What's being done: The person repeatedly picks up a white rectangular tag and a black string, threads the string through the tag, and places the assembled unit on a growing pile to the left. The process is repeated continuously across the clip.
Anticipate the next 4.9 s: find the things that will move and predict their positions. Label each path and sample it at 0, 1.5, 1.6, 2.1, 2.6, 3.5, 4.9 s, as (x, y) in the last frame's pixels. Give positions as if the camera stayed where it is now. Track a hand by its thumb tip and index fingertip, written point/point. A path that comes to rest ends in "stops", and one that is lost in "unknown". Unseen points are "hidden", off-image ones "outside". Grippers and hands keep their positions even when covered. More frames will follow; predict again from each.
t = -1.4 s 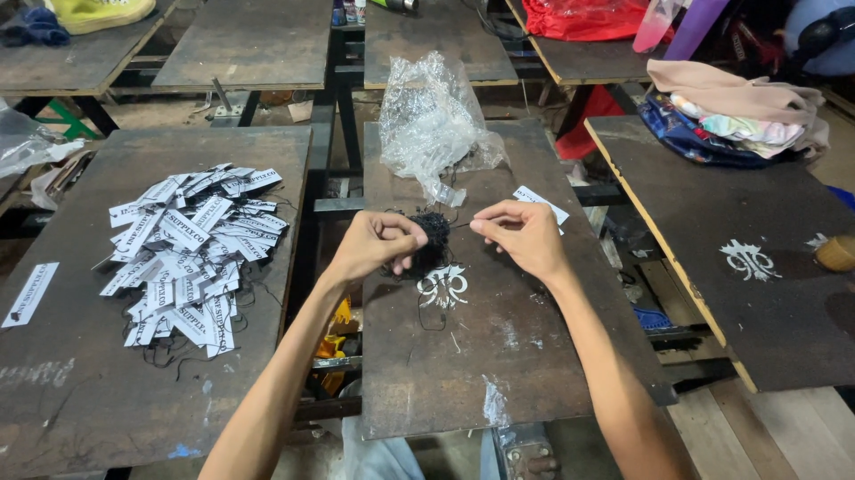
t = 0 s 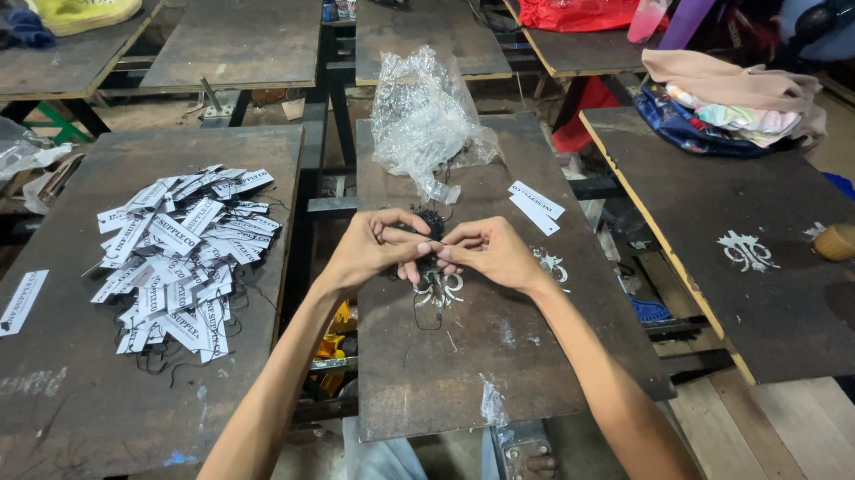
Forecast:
white printed tag: (534, 216) (534, 216) (534, 216) (534, 216) (534, 216) (528, 215) (452, 258)
black string: (437, 248) (442, 238) (450, 228) (457, 213) (439, 251) (444, 253) (429, 239)
left hand: (427, 250)/(429, 233) (419, 233)/(420, 220) (412, 229)/(412, 217) (412, 230)/(415, 218) (451, 268)/(449, 232) (415, 232)/(417, 222) (427, 237)/(429, 229)
right hand: (439, 255)/(433, 249) (459, 252)/(454, 233) (479, 231)/(477, 218) (497, 207)/(505, 190) (433, 250)/(447, 232) (537, 231)/(545, 230) (447, 246)/(447, 219)

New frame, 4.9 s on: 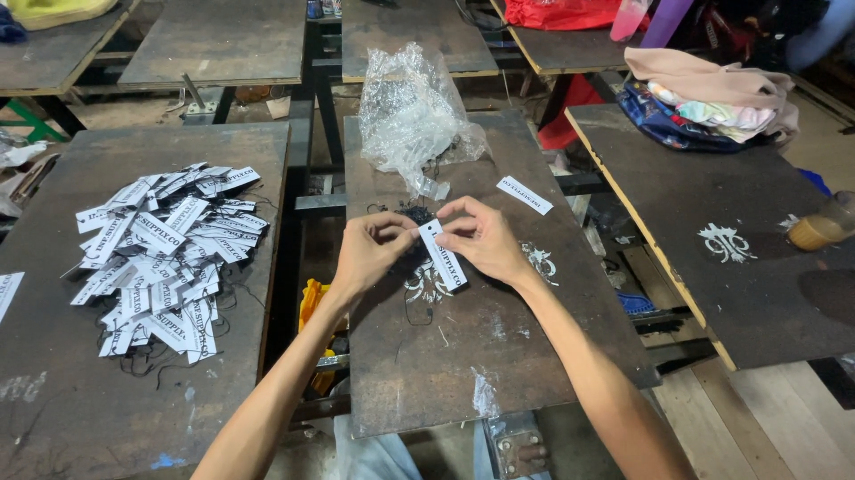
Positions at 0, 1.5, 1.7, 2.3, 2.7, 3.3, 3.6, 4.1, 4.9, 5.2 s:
white printed tag: (442, 255) (445, 258) (448, 257) (440, 236) (435, 226) (413, 208) (432, 228) (406, 192) (152, 168) hidden
black string: (418, 236) (423, 237) (425, 236) (445, 206) (456, 194) (419, 218) (437, 225) (374, 204) hidden hidden
left hand: (417, 234)/(419, 226) (422, 239)/(430, 232) (424, 241)/(428, 234) (405, 227)/(409, 223) (397, 215)/(402, 212) (388, 206)/(387, 204) (401, 217)/(403, 214) (371, 195)/(373, 192) (158, 186)/(151, 187) (145, 181)/(156, 186)
right hand: (436, 243)/(437, 216) (432, 238)/(427, 230) (434, 238)/(430, 232) (496, 179)/(495, 180) (527, 173)/(526, 174) (454, 235)/(452, 235) (475, 199)/(472, 199) (449, 240)/(444, 231) (454, 229)/(449, 222) (467, 218)/(463, 215)

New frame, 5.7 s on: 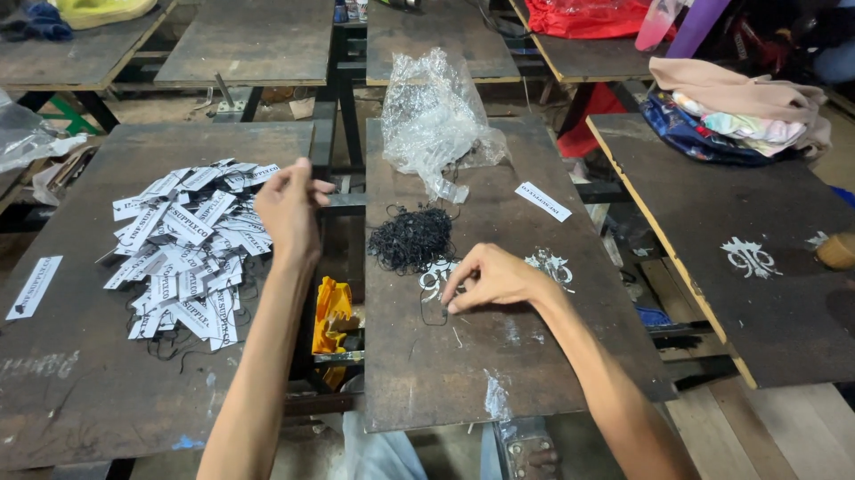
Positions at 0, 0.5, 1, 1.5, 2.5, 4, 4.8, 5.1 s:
white printed tag: (542, 201) (542, 201) (542, 201) (542, 201) (536, 208) (490, 243) (469, 262) (472, 266)
small stack of white tags: hidden hidden hidden hidden (531, 200) (482, 222) (511, 219) (511, 219)
black string: (433, 313) (433, 314) (434, 311) (453, 249) (454, 258) (444, 251) stops
left hand: (304, 159)/(309, 165) (391, 197)/(392, 201) (408, 210)/(408, 209) (452, 251)/(451, 239) (422, 227)/(422, 216) (432, 238)/(436, 228) (442, 249)/(450, 239) (444, 248)/(452, 244)
right hand: (454, 314)/(445, 305) (452, 306)/(445, 303) (449, 272)/(445, 273) (457, 240)/(452, 239) (543, 221)/(549, 212) (486, 238)/(482, 212) (453, 251)/(448, 224) (457, 253)/(453, 233)

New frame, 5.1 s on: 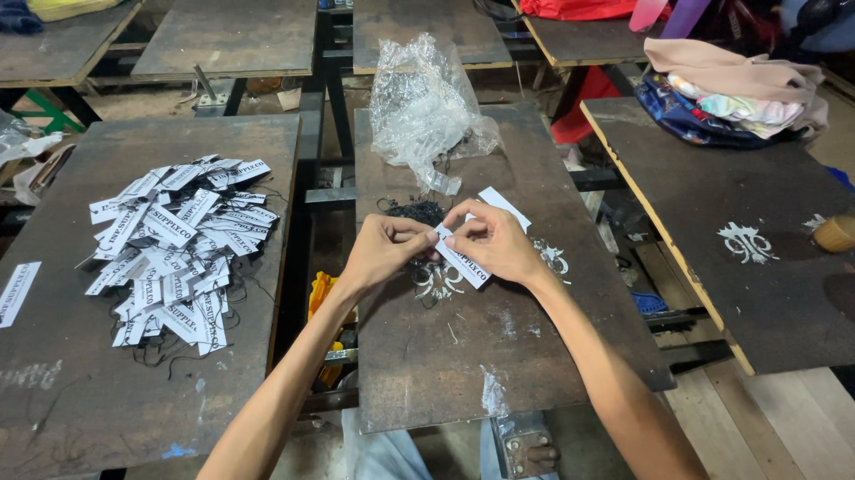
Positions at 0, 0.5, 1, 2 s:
white printed tag: (462, 257) (461, 263) (461, 249) (448, 227)
black string: (437, 237) (437, 238) (444, 220) (477, 188)
left hand: (435, 239)/(444, 234) (434, 239)/(442, 234) (429, 231)/(435, 224) (411, 211)/(420, 213)
right hand: (449, 244)/(445, 223) (443, 236)/(438, 232) (455, 225)/(453, 220) (550, 165)/(547, 161)

